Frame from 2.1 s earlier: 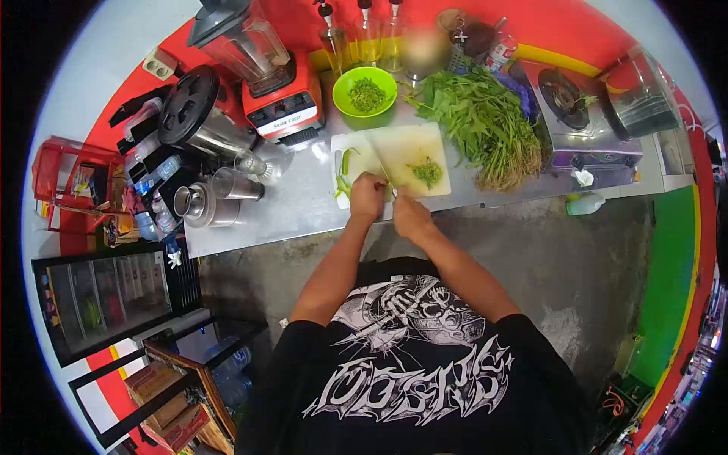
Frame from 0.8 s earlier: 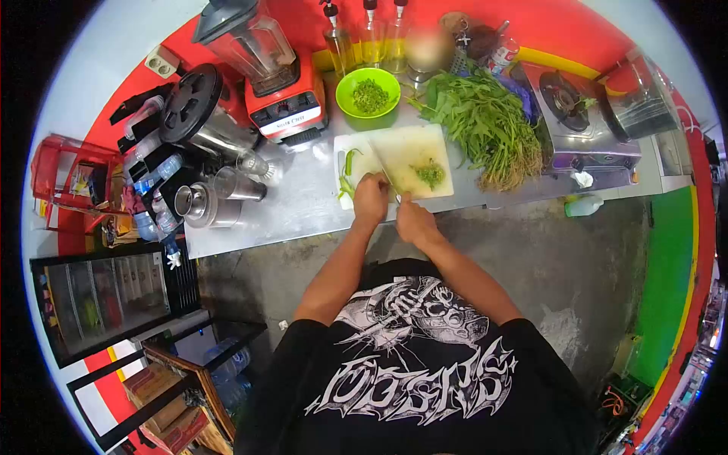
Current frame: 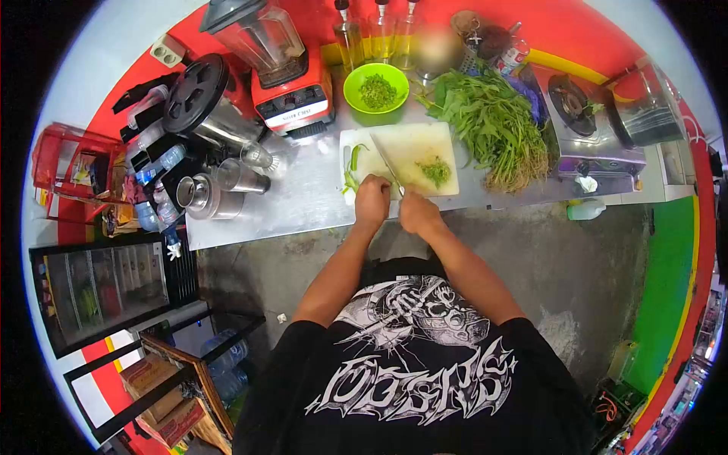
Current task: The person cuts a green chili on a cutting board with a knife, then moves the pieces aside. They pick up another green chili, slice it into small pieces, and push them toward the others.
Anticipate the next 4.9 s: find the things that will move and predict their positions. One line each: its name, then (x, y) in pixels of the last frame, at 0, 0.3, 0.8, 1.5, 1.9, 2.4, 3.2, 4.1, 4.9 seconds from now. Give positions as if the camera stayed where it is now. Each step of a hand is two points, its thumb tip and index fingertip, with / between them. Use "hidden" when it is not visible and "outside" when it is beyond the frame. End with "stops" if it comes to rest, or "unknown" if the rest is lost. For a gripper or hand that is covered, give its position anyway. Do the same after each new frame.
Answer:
kitchen knife: (392, 172) (391, 171) (390, 175) (387, 174) (385, 172) (385, 171) (384, 175) (424, 166) (399, 171)
right hand: (405, 202)/(412, 193) (408, 210)/(412, 194) (408, 210)/(411, 198) (409, 212)/(410, 199) (407, 212)/(409, 195) (404, 211)/(406, 197) (403, 215)/(406, 197) (428, 197)/(439, 194) (412, 210)/(417, 200)

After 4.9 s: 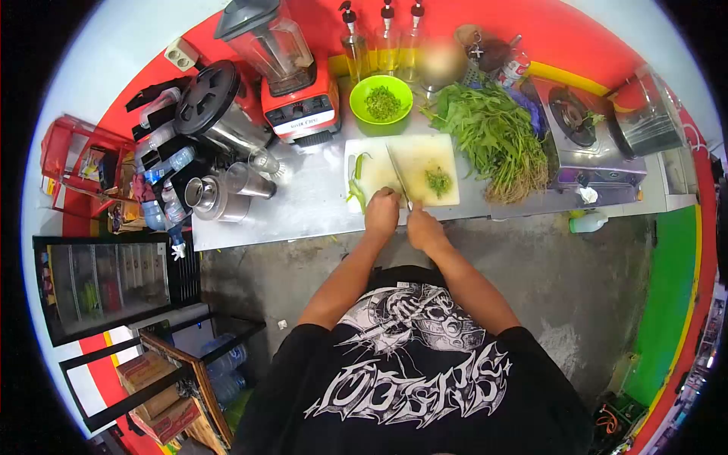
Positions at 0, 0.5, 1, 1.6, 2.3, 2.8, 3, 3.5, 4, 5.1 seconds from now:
kitchen knife: (402, 181) (399, 181) (398, 182) (396, 179) (395, 183) (413, 184) (427, 179) (413, 180) stops
right hand: (413, 219)/(419, 209) (412, 214)/(417, 200) (413, 219)/(416, 209) (410, 217)/(414, 203) (406, 219)/(412, 204) (419, 215)/(429, 208) (433, 210)/(443, 205) (418, 213)/(429, 206) (421, 214)/(428, 202) (420, 215)/(425, 208)

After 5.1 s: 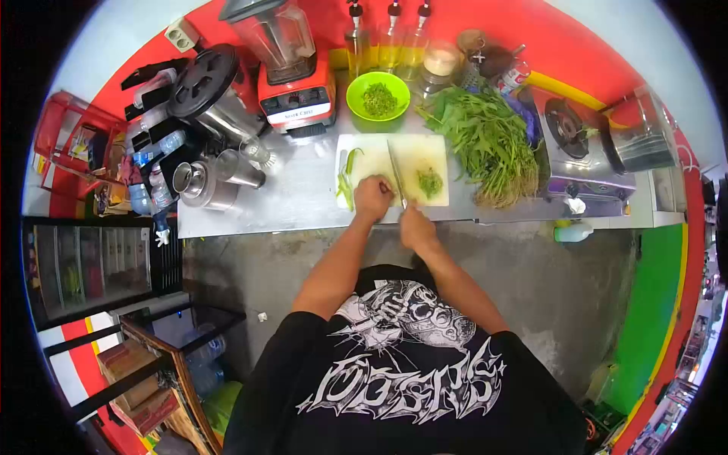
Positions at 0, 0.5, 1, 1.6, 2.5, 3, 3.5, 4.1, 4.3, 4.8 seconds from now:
kitchen knife: (398, 179) (395, 175) (397, 178) (401, 190) (418, 182) (410, 185) (422, 188) stops
green chili: (346, 189) (346, 189) (346, 189) (346, 189) (346, 189) (342, 184) (350, 182) (394, 185) (389, 184) (387, 189)
left hand: (395, 191)/(390, 189) (394, 192)/(387, 190) (394, 192)/(388, 190) (386, 185)/(385, 187) (338, 191)/(332, 184) (343, 192)/(337, 194) (343, 187)/(345, 191) (392, 184)/(390, 181) (390, 180)/(391, 179) (379, 190)/(381, 182)
right hand: (409, 214)/(414, 207) (407, 214)/(412, 200) (403, 213)/(411, 204) (413, 221)/(419, 212) (426, 212)/(436, 207) (419, 213)/(427, 208) (437, 216)/(440, 212) (429, 214)/(435, 215) (424, 215)/(430, 215) (424, 215)/(430, 208)

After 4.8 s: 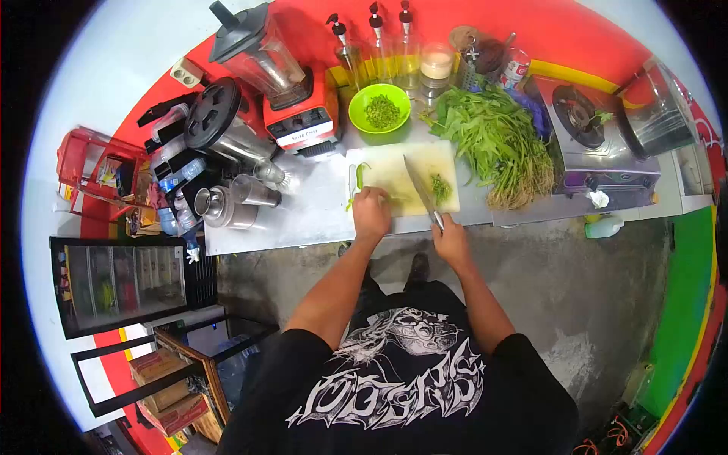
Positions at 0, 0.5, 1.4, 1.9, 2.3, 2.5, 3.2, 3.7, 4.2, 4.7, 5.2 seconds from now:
kitchen knife: (424, 196) (422, 194) (416, 189) (414, 188) (413, 186) (413, 186) (411, 186) (407, 186) stops
green chili: (394, 200) (409, 208) (396, 199) stops
left hand: (385, 202)/(387, 193) (409, 227)/(414, 202) (395, 206)/(403, 196) (392, 211)/(407, 194) (391, 210)/(408, 195) (391, 210)/(408, 196) (394, 208)/(407, 194) (393, 204)/(397, 197) stops
right hand: (433, 222)/(440, 215) (429, 226)/(437, 216) (425, 219)/(434, 212) (425, 223)/(431, 216) (426, 222)/(429, 213) (425, 221)/(428, 216) (420, 222)/(428, 217) (415, 222)/(423, 212) (416, 219)/(423, 210) (414, 221)/(422, 215) (411, 214)/(419, 209)

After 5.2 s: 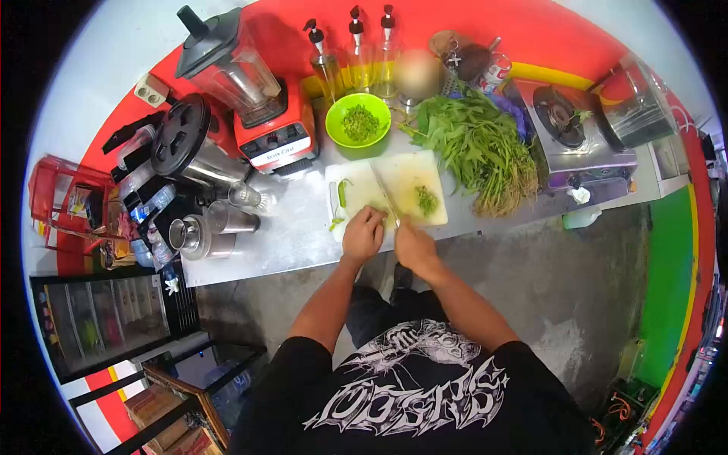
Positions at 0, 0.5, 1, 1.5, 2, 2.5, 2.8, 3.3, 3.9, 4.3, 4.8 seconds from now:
kitchen knife: (389, 200) (388, 205) (386, 201) (393, 205) (397, 201) (390, 202) (389, 206) (387, 205) (385, 205) (385, 202) (411, 196)
left hand: (379, 220)/(383, 214) (381, 221)/(385, 213) (379, 221)/(385, 212) (383, 218)/(385, 210) (385, 215)/(386, 208) (384, 215)/(385, 212) (384, 216)/(384, 212) (383, 216)/(383, 212) (384, 215)/(383, 212) (384, 214)/(382, 213) (394, 208)/(393, 205)
right hand: (400, 230)/(407, 224) (400, 236)/(406, 227) (399, 234)/(402, 224) (405, 238)/(410, 232) (404, 232)/(413, 228) (396, 235)/(405, 230) (398, 239)/(405, 233) (398, 236)/(404, 228) (393, 234)/(401, 226) (396, 234)/(400, 227) (419, 225)/(425, 220)

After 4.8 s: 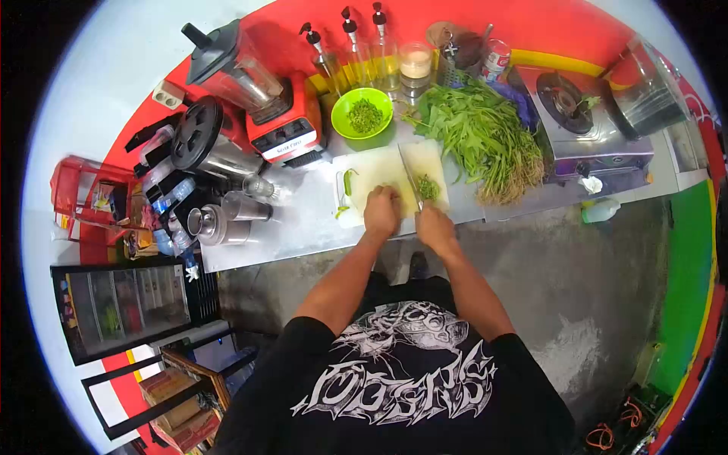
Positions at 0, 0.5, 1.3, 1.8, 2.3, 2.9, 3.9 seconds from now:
kitchen knife: (413, 184) (404, 192) (401, 195) (399, 191) (398, 195) stops
green chili: (392, 190) (403, 201) (394, 197) (396, 198) (396, 206) stops
right hand: (420, 212)/(427, 208) (413, 220)/(419, 214) (413, 227)/(418, 217) stops

